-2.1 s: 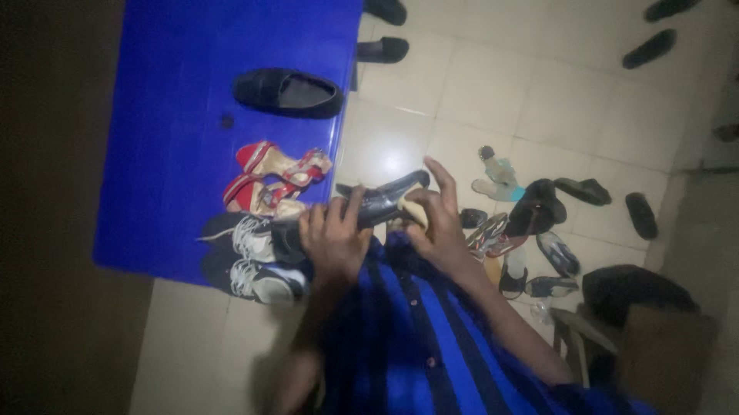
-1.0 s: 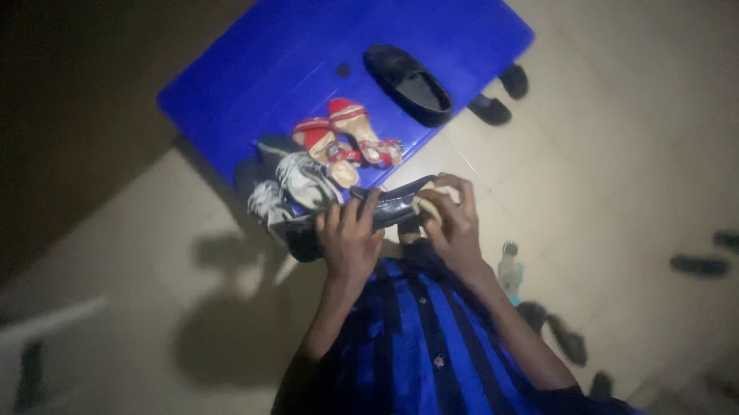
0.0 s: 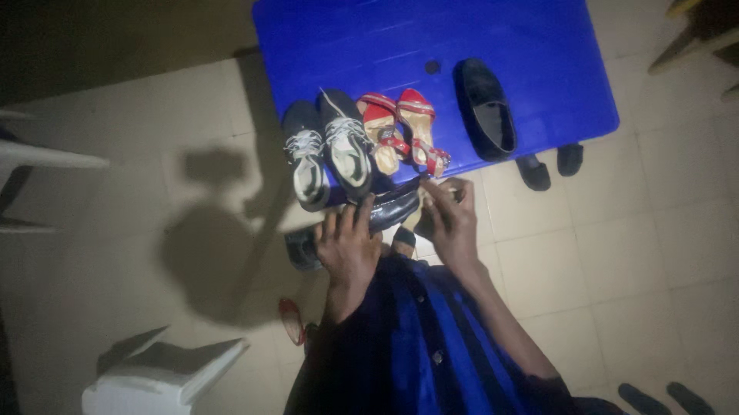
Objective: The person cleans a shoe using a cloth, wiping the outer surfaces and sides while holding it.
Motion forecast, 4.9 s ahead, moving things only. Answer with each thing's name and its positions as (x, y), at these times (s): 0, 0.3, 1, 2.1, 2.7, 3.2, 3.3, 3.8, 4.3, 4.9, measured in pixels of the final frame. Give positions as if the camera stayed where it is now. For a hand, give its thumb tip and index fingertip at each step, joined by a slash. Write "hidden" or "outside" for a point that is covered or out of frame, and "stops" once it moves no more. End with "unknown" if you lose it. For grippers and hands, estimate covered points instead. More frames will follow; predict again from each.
glossy black leather shoe: (372, 218) (371, 218) (362, 222) (353, 230) (343, 229) (347, 224) (349, 221) (355, 219) (345, 226) (357, 221)
pale yellow cloth: (425, 199) (421, 207) (422, 207) (412, 203) (394, 201) (385, 203) (379, 211) (399, 201) (388, 200) (409, 194)
left hand: (378, 240)/(368, 195) (379, 239)/(368, 195) (370, 242)/(360, 199) (365, 247)/(349, 207) (355, 246)/(335, 206) (359, 240)/(339, 200) (360, 237)/(342, 197) (368, 237)/(354, 196) (359, 242)/(339, 202) (364, 239)/(349, 199)
right hand: (424, 208)/(419, 188) (411, 218)/(416, 191) (426, 226)/(414, 208) (425, 221)/(406, 192) (397, 219)/(385, 201) (396, 213)/(380, 194) (385, 235)/(366, 219) (406, 211)/(386, 200) (406, 214)/(383, 195) (413, 208)/(403, 183)

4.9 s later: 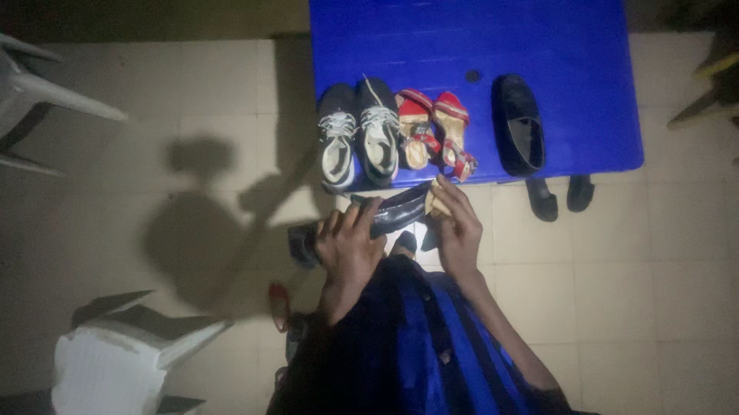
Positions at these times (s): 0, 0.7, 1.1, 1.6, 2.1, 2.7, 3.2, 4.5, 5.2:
glossy black leather shoe: (379, 219) (390, 227) (393, 226) (397, 227) (400, 224) (394, 220) (387, 222) (380, 222) (384, 217)
pale yellow cloth: (436, 202) (427, 229) (435, 234) (435, 221) (431, 219) (431, 217) (414, 223) (409, 218) (409, 212)
left hand: (381, 238)/(376, 195) (396, 239)/(404, 200) (381, 249)/(383, 207) (395, 246)/(389, 206) (397, 242)/(395, 202) (388, 242)/(387, 201) (387, 243)/(385, 202) (380, 241)/(373, 201) (385, 240)/(379, 197)
right hand: (437, 216)/(433, 189) (419, 245)/(414, 212) (428, 241)/(426, 215) (438, 219)/(458, 189) (420, 238)/(423, 221) (425, 226)/(429, 206) (404, 245)/(406, 219) (395, 241)/(404, 208) (412, 239)/(407, 205)

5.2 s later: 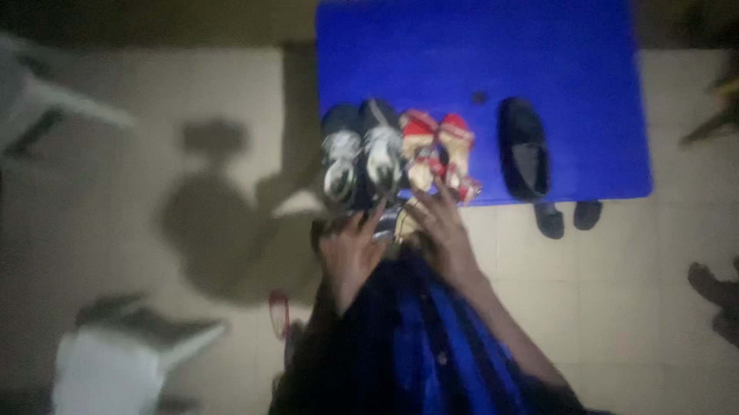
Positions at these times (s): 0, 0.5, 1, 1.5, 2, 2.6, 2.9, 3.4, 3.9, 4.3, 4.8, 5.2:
glossy black leather shoe: (385, 222) (390, 233) (378, 241) (364, 246) (360, 241) (369, 245) (369, 245) (372, 242) (376, 239) (355, 251) (357, 251) (375, 251)
pale yellow cloth: (409, 219) (431, 226) (406, 224) (390, 217) (384, 219) (395, 217) (383, 225) (389, 223) (395, 222) (374, 252) (379, 252) (393, 240)
left hand: (384, 245)/(381, 202) (390, 246)/(372, 215) (378, 256)/(360, 246) (371, 257)/(352, 248) (374, 253)/(353, 239) (380, 251)/(353, 228) (385, 252)/(354, 224) (386, 250)/(375, 249) (365, 271)/(344, 267) (368, 261)/(338, 255) (381, 262)/(343, 246) (397, 256)/(365, 239)
right hand: (410, 246)/(408, 212) (424, 240)/(422, 210) (414, 236)/(393, 236) (394, 224)/(373, 215) (396, 219)/(369, 214) (410, 226)/(381, 212) (406, 235)/(388, 208) (396, 266)/(353, 230) (359, 241)/(341, 206) (368, 131)/(366, 109) (394, 266)/(366, 236) (403, 249)/(383, 237)

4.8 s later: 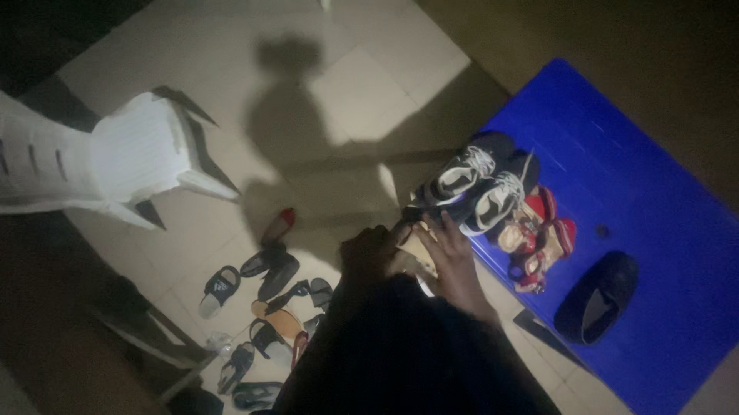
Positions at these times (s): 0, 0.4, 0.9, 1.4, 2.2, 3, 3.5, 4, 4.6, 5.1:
glossy black leather shoe: (404, 228) (412, 244) (425, 242) (425, 252) (428, 244) (436, 245) (435, 250) (429, 251) (432, 244) (423, 214)
pale yellow cloth: (420, 244) (437, 247) (443, 257) (455, 260) (458, 263) (485, 255) (476, 257) (456, 260) (473, 246) (430, 235)
left hand: (414, 253)/(398, 215) (426, 263)/(413, 228) (425, 269)/(413, 233) (419, 277)/(409, 238) (414, 273)/(399, 239) (419, 267)/(405, 244) (420, 273)/(409, 239) (420, 275)/(412, 242) (415, 272)/(405, 238) (402, 245)/(391, 211)
right hand: (419, 267)/(425, 224) (437, 262)/(434, 237) (440, 268)/(447, 247) (449, 270)/(452, 245) (444, 269)/(456, 248) (477, 256)/(486, 242) (471, 258)/(475, 237) (450, 269)/(450, 247) (461, 256)/(463, 235) (424, 246)/(428, 228)

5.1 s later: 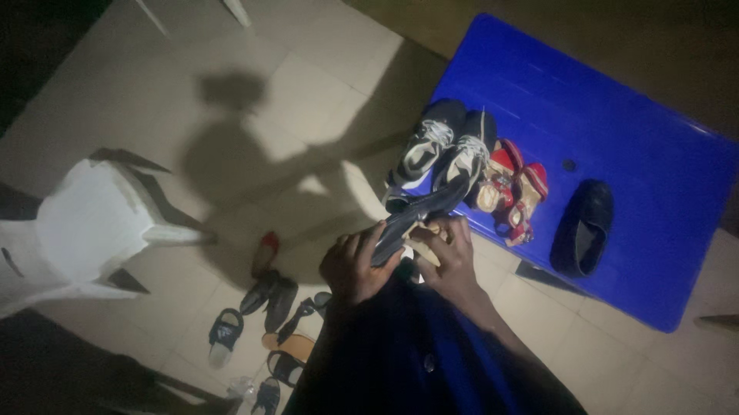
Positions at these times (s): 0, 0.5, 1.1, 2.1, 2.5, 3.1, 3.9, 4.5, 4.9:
glossy black leather shoe: (413, 217) (381, 194) (340, 177) (276, 24) (288, 31) (298, 40) (299, 57) (324, 74) (326, 71)
pale yellow cloth: (425, 236) (397, 218) (376, 182) (328, 51) (345, 51) (296, 62) (305, 79) (338, 85) (339, 90)
left hand: (401, 252)/(381, 222) (365, 230)/(353, 199) (328, 214)/(308, 171) (257, 54)/(249, 15) (262, 52)/(267, 16) (264, 43)/(286, 13) (265, 58)/(286, 28) (288, 76)/(305, 46) (293, 78)/(311, 46)
right hand: (422, 248)/(421, 230) (390, 223)/(393, 206) (369, 189)/(370, 170) (324, 62)/(327, 40) (332, 62)/(349, 48) (289, 71)/(303, 54) (297, 85)/(316, 77) (323, 91)/(340, 74) (325, 100)/(343, 82)

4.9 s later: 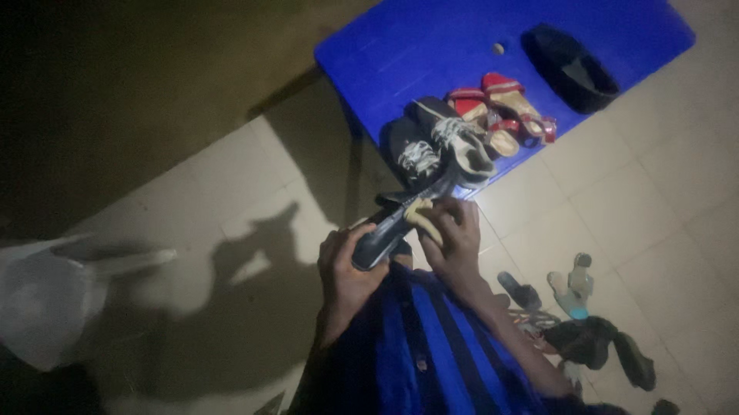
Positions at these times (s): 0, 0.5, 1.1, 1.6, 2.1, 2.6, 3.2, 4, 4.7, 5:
glossy black leather shoe: (398, 222) (397, 208) (394, 218) (384, 213) (384, 214) (389, 219) (399, 215) (399, 223) (402, 227) (396, 233)
pale yellow cloth: (423, 219) (400, 246) (417, 217) (390, 232) (390, 228) (404, 220) (408, 241) (408, 236) (408, 245) (420, 240)
left hand: (384, 257)/(372, 226) (384, 254)/(362, 218) (383, 261)/(360, 222) (375, 259)/(351, 221) (370, 255)/(357, 223) (375, 260)/(361, 225) (381, 257)/(363, 223) (387, 260)/(372, 230) (394, 265)/(385, 229) (390, 266)/(376, 226)
right hand: (422, 237)/(420, 212) (400, 257)/(399, 230) (414, 227)/(413, 209) (397, 240)/(387, 220) (393, 243)/(385, 218) (406, 238)/(397, 212) (408, 256)/(400, 232) (407, 248)/(401, 227) (407, 255)/(402, 238) (421, 248)/(414, 230)

